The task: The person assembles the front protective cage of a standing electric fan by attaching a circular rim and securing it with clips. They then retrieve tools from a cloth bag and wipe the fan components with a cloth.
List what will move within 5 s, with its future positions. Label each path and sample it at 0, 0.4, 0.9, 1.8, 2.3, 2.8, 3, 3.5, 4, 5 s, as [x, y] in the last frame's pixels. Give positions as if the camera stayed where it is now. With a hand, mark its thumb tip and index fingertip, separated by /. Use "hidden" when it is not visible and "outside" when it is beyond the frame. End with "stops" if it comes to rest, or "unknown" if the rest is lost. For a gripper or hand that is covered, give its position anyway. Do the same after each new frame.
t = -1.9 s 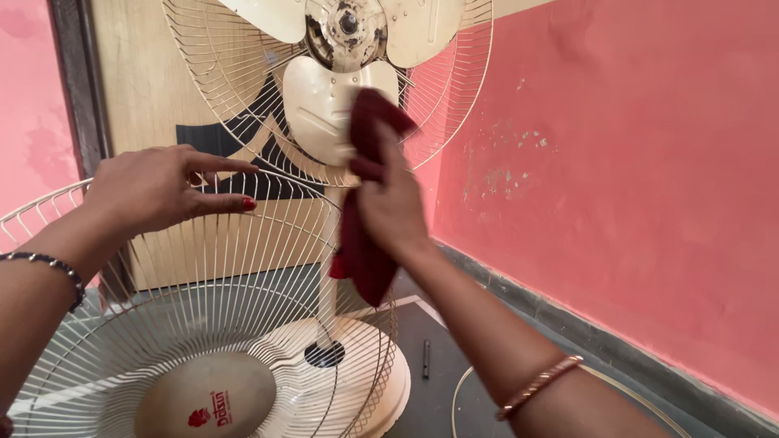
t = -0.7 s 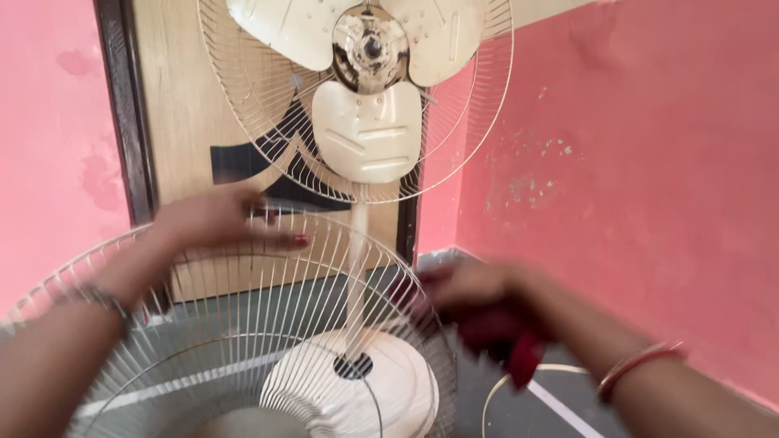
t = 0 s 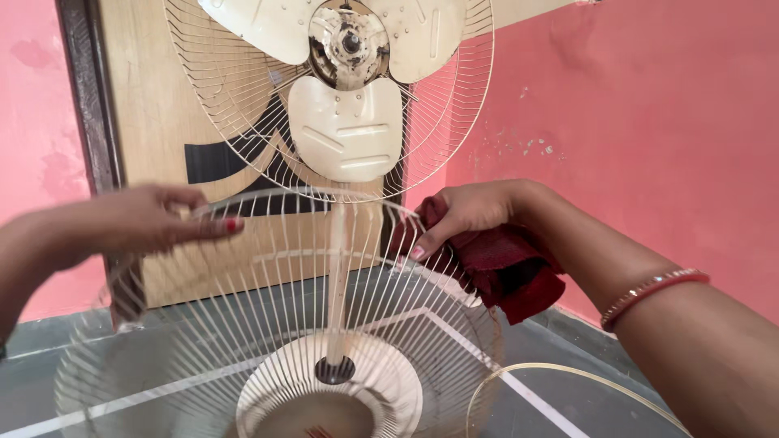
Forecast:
round wire front fan grille with logo hub: [302, 408] [293, 402] [279, 395] [278, 400] [310, 390] [315, 370] [303, 380] [331, 389] [391, 375] [364, 400]
maroon cloth: [502, 268] [430, 248] [420, 328] [439, 297] [423, 436] stops
left hand: [238, 232]/[200, 237] [355, 264]/[330, 193] [310, 252]/[277, 195] [300, 256]/[261, 195] [350, 250]/[306, 196] [388, 275]/[373, 209] [377, 277]/[374, 211] [450, 304]/[443, 266] [499, 320]/[485, 274] [507, 429]/[503, 374]
right hand: [423, 256]/[422, 250] [351, 236]/[346, 207] [411, 289]/[421, 254] [421, 273]/[425, 238] [399, 306]/[420, 257] [429, 304]/[442, 268] [434, 315]/[449, 281] [476, 353]/[473, 360] [505, 344]/[492, 363] [491, 372]/[470, 380]

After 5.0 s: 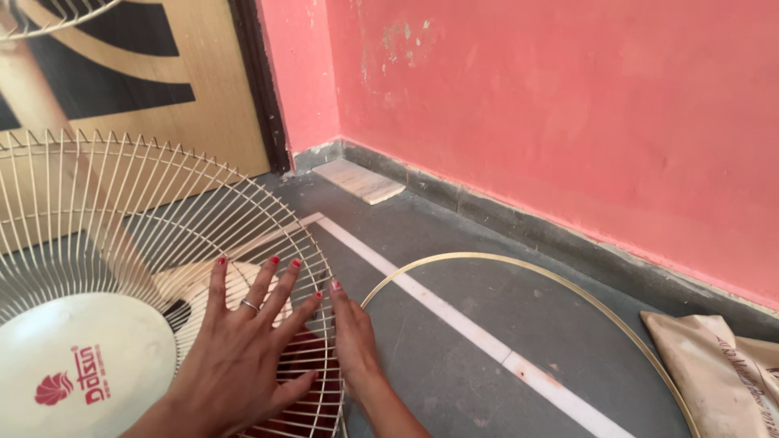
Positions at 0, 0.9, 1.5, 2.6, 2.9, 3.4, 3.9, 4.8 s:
round wire front fan grille with logo hub: [83, 365] outside outside outside outside stops
thin cream circular rim: [517, 371] [517, 371] [503, 407] [503, 378] [140, 271] hidden hidden outside
left hand: [324, 369]/[318, 288] [221, 428]/[222, 329] [230, 409]/[226, 341] [172, 364]/[180, 302] outside/[41, 219] unknown
right hand: [340, 284]/[323, 298] [252, 327]/[250, 365] [295, 337]/[308, 341] [303, 287]/[296, 266] outside unknown

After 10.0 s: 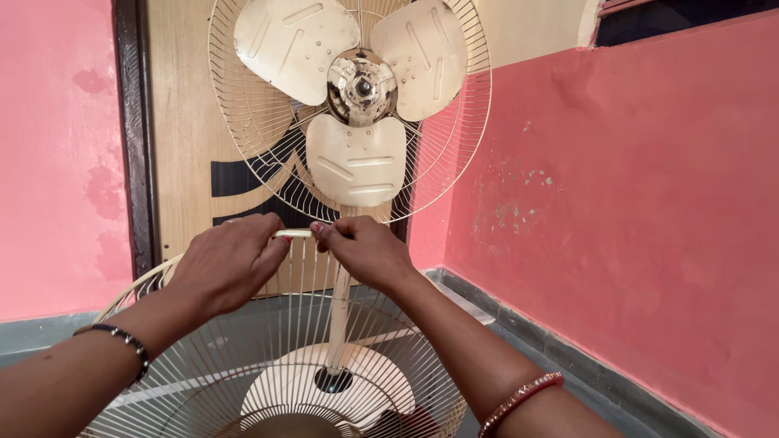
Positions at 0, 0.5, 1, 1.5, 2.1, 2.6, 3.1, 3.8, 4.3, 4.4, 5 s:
round wire front fan grille with logo hub: [286, 395] [284, 383] [280, 368] [270, 375] [290, 392] [306, 389] [321, 394] [298, 397] [297, 395] [297, 395] [282, 401]
thin cream circular rim: [278, 371] [272, 370] [274, 362] [264, 364] [261, 374] [287, 371] [302, 376] [266, 379] [268, 377] [272, 378] [257, 384]
left hand: [281, 236]/[260, 247] [288, 236]/[251, 271] [250, 243]/[242, 269] [269, 244]/[257, 263] [241, 237]/[234, 263] [282, 237]/[277, 254] [242, 264]/[230, 288] [270, 239]/[260, 258] [229, 255]/[231, 273] [234, 258]/[231, 276] [272, 238]/[260, 246]
right hand: [310, 225]/[325, 253] [316, 220]/[333, 261] [342, 225]/[368, 262] [292, 238]/[334, 268] [373, 232]/[396, 267] [308, 225]/[327, 247] [350, 226]/[374, 259] [312, 240]/[312, 248] [344, 230]/[357, 261] [336, 232]/[354, 261] [307, 233]/[313, 252]

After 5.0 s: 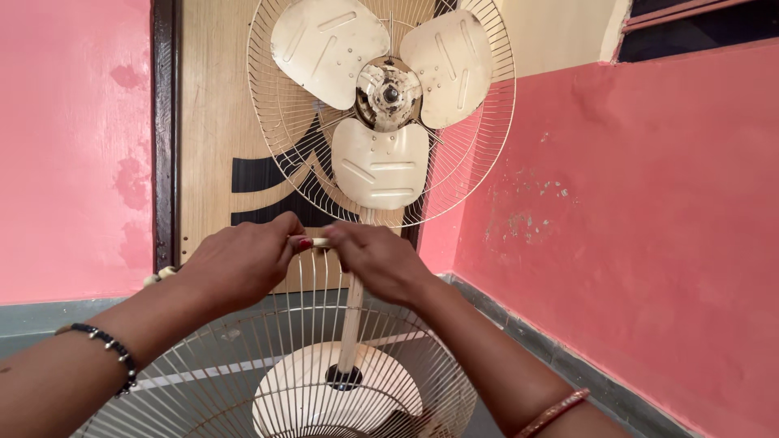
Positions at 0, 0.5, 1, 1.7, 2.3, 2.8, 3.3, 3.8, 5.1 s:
round wire front fan grille with logo hub: [304, 395] [302, 393] [297, 396] [318, 389] [321, 388] [321, 381] [279, 383] [243, 382] [224, 364]
thin cream circular rim: [280, 377] [284, 375] [293, 377] [299, 376] [297, 375] [315, 368] [255, 357] [232, 364] [218, 358]
left hand: [300, 234]/[286, 241] [298, 236]/[283, 247] [291, 247]/[271, 236] [245, 233]/[233, 267] [262, 247]/[246, 268] [271, 257]/[256, 282] [268, 218]/[256, 237] [277, 232]/[261, 238] [256, 231]/[246, 239]
right hand: [336, 231]/[337, 249] [315, 238]/[341, 258] [340, 231]/[355, 251] [403, 229]/[414, 265] [387, 226]/[399, 265] [318, 251]/[343, 255] [351, 226]/[376, 256] [352, 245]/[354, 255] [302, 252]/[312, 252]

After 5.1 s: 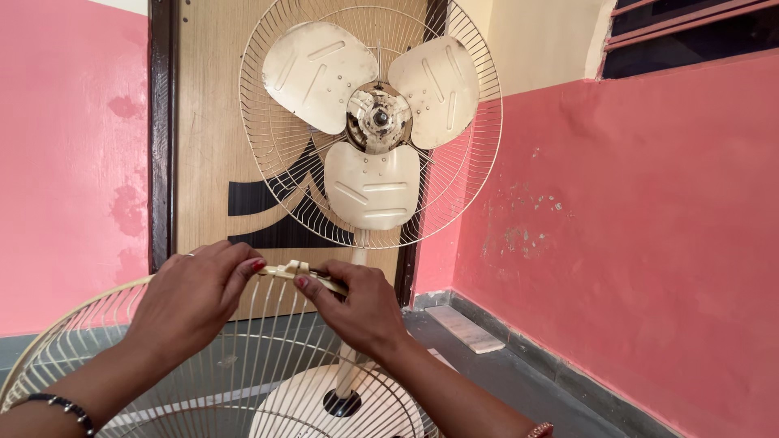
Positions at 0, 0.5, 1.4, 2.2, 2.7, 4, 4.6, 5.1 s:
round wire front fan grille with logo hub: [225, 395] [232, 394] [361, 407] [530, 373] [578, 361] [559, 432] stops
thin cream circular rim: [219, 389] [226, 388] [354, 368] [523, 352] [578, 363] outside stops
left hand: [257, 260]/[247, 267] [266, 264]/[249, 282] [348, 229]/[328, 243] [518, 255]/[492, 259] [546, 316]/[532, 317] outside outside outside
right hand: [301, 279]/[312, 279] [321, 278]/[325, 290] [398, 316]/[426, 281] [559, 322]/[600, 286] [581, 364]/[606, 327] outside outside outside

